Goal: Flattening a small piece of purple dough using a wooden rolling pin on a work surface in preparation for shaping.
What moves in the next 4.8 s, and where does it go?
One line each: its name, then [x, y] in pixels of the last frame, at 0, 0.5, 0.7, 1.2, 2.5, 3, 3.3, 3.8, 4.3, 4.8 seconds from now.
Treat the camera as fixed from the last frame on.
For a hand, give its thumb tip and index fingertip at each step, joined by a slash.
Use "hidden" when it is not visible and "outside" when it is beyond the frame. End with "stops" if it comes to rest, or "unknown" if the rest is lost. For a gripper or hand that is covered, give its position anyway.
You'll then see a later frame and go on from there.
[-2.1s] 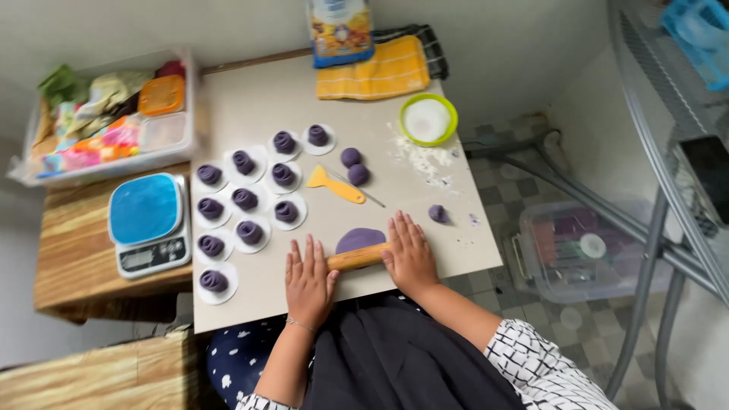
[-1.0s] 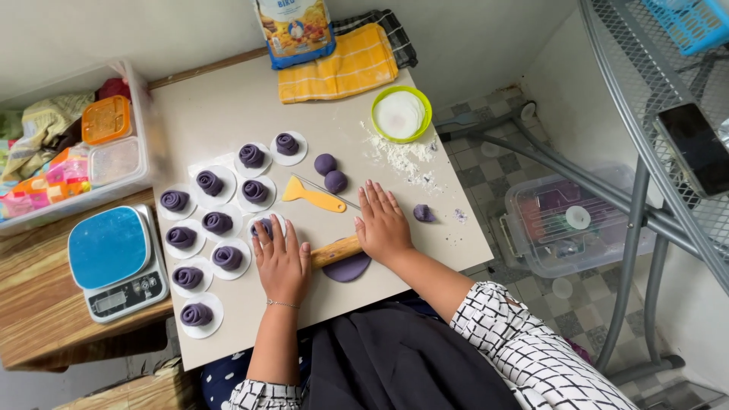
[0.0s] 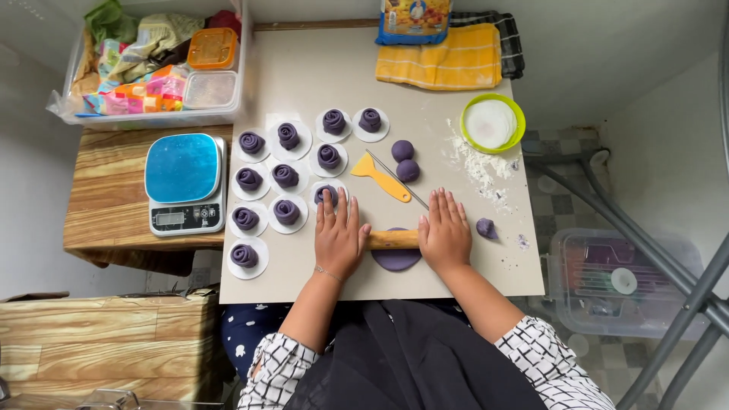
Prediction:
wooden rolling pin: [393, 239] [394, 253] [394, 258] [392, 234] [394, 253] [394, 238] [393, 237] [395, 259] [393, 233] [396, 258]
left hand: [370, 226]/[354, 199] [372, 259]/[355, 230] [373, 271]/[355, 237] [371, 226]/[351, 197] [373, 266]/[355, 236] [363, 199]/[360, 172] [362, 198]/[355, 173] [371, 244]/[359, 217] [363, 194]/[351, 170] [373, 250]/[363, 224]
right hand: [422, 219]/[432, 194] [423, 251]/[432, 223] [422, 258]/[434, 230] [419, 217]/[431, 190] [421, 260]/[430, 230] [425, 194]/[436, 170] [424, 192]/[434, 170] [423, 241]/[431, 212] [422, 189]/[438, 163] [422, 244]/[428, 216]

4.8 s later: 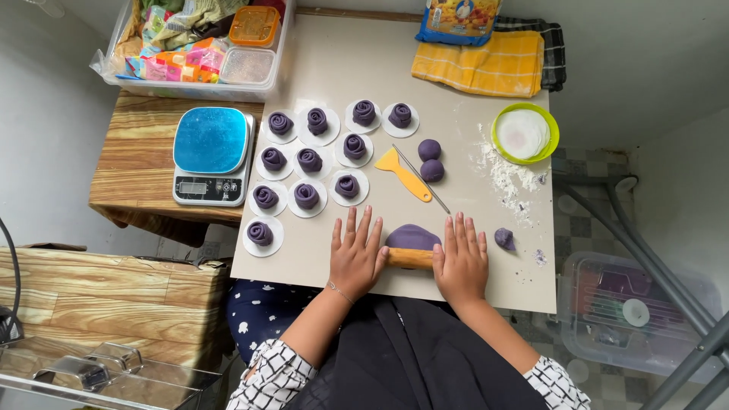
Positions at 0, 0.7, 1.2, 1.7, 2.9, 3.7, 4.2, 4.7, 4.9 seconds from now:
wooden rolling pin: [410, 259] [410, 242] [408, 249] [409, 252] [408, 245] [407, 254] [407, 222] [410, 254] [410, 249]
left hand: [388, 247]/[381, 219] [385, 215]/[382, 190] [391, 230]/[376, 200] [391, 240]/[379, 208] [391, 229]/[377, 197] [390, 258]/[376, 222] [392, 190]/[377, 160] [390, 255]/[378, 222] [385, 234]/[377, 205]
right hand: [437, 248]/[447, 220] [436, 218]/[452, 194] [434, 233]/[447, 207] [432, 241]/[445, 215] [433, 231]/[446, 206] [430, 257]/[444, 228] [433, 191]/[455, 164] [433, 259]/[448, 230] [436, 248]/[453, 218]

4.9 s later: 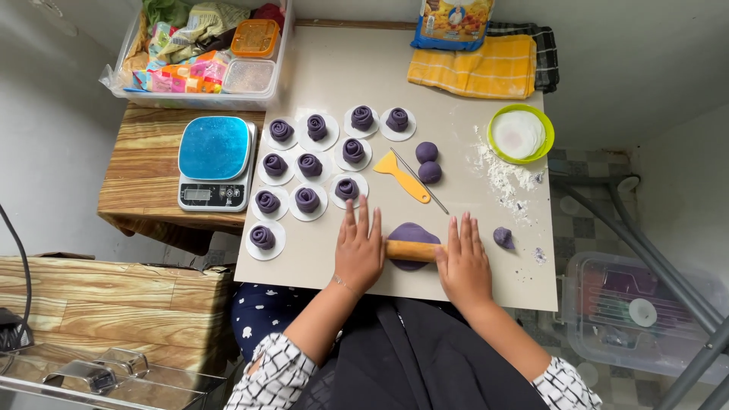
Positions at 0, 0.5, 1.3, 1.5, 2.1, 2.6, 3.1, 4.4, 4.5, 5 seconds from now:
wooden rolling pin: [411, 251] [412, 228] [413, 239] [412, 245] [411, 263] [412, 248] [410, 244] [411, 246] [412, 241] [410, 256]
left hand: [385, 237]/[378, 208] [391, 190]/[387, 161] [393, 215]/[385, 188] [391, 226]/[383, 201] [390, 271]/[380, 237] [392, 238]/[380, 208] [392, 232]/[379, 203] [392, 239]/[380, 206] [393, 225]/[380, 195] [393, 266]/[378, 231]
right hand: [437, 250]/[453, 219] [437, 189]/[455, 164] [436, 218]/[453, 191] [437, 229]/[450, 204] [438, 268]/[448, 239] [437, 238]/[449, 211] [435, 229]/[449, 202] [437, 238]/[449, 212] [438, 225]/[450, 202] [437, 257]/[449, 229]

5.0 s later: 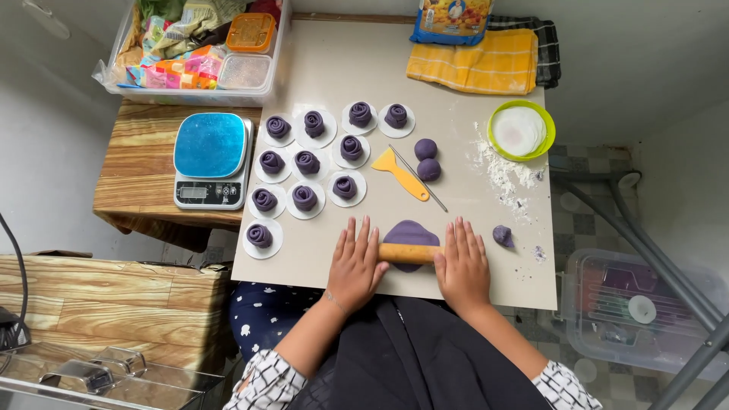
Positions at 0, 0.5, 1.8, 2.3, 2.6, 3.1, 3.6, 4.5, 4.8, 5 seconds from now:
left hand: [391, 264]/[377, 229] [390, 248]/[378, 214] [391, 260]/[378, 223] [391, 261]/[378, 224] [390, 260]/[380, 225] [387, 258]/[380, 229] [386, 264]/[380, 234] [388, 246]/[378, 219] [387, 250]/[377, 224] [386, 252]/[377, 225]
right hand: [437, 254]/[448, 226] [436, 241]/[452, 214] [436, 246]/[450, 218] [435, 247]/[450, 219] [436, 248]/[449, 220] [435, 248]/[443, 225] [436, 254]/[445, 228] [439, 240]/[444, 217] stops

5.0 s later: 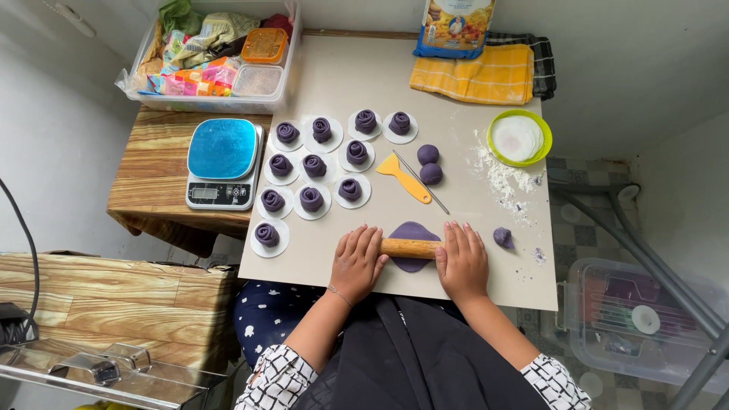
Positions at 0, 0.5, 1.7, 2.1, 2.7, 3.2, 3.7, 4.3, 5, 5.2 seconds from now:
wooden rolling pin: [410, 248] [410, 247] [409, 249] [406, 251] [406, 248] [405, 250] [406, 258] [410, 243] [412, 248] [412, 233]
left hand: [389, 257]/[380, 232] [387, 257]/[379, 230] [385, 256]/[382, 231] [377, 237]/[371, 216] [379, 227]/[373, 208] [380, 235]/[373, 215] [380, 253]/[373, 228] [386, 216]/[376, 193] [390, 230]/[378, 204] [391, 199]/[375, 173]
right hand: [439, 249]/[445, 226] [437, 248]/[445, 225] [437, 249]/[446, 226] [437, 245]/[447, 223] [433, 229]/[446, 206] [434, 236]/[443, 212] [433, 253]/[444, 226] [438, 220]/[451, 194] [440, 235]/[452, 209] [439, 202]/[457, 178]

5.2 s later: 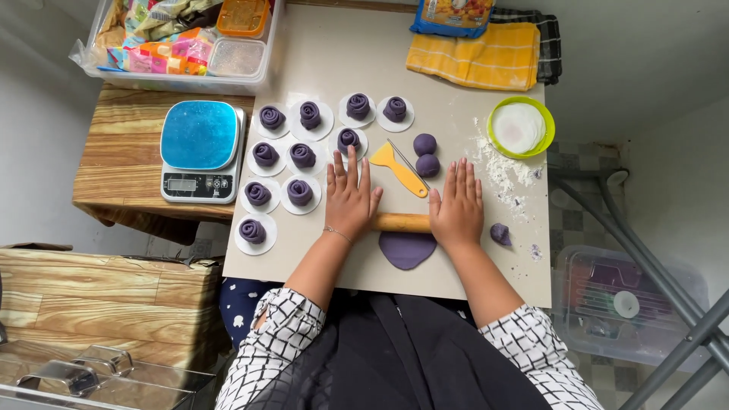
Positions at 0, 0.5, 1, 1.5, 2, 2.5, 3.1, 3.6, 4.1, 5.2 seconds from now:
wooden rolling pin: [404, 223] [404, 251] [402, 220] [404, 247] [403, 218] [403, 239] [408, 246] [409, 236] [406, 249] [406, 233]
left hand: [382, 188]/[366, 159] [384, 255]/[370, 221] [385, 189]/[367, 159] [385, 256]/[369, 219] [386, 191]/[370, 160] [387, 241]/[369, 206] [386, 216]/[374, 188] [384, 194]/[370, 165] [385, 228]/[373, 200] [381, 196]/[365, 169]
right hand: [433, 191]/[453, 165] [429, 254]/[442, 224] [429, 193]/[449, 167] [428, 253]/[443, 223] [428, 191]/[450, 164] [427, 243]/[442, 212] [441, 207]/[457, 179] [440, 184]/[456, 161] [432, 218]/[447, 193] [434, 186]/[453, 162]

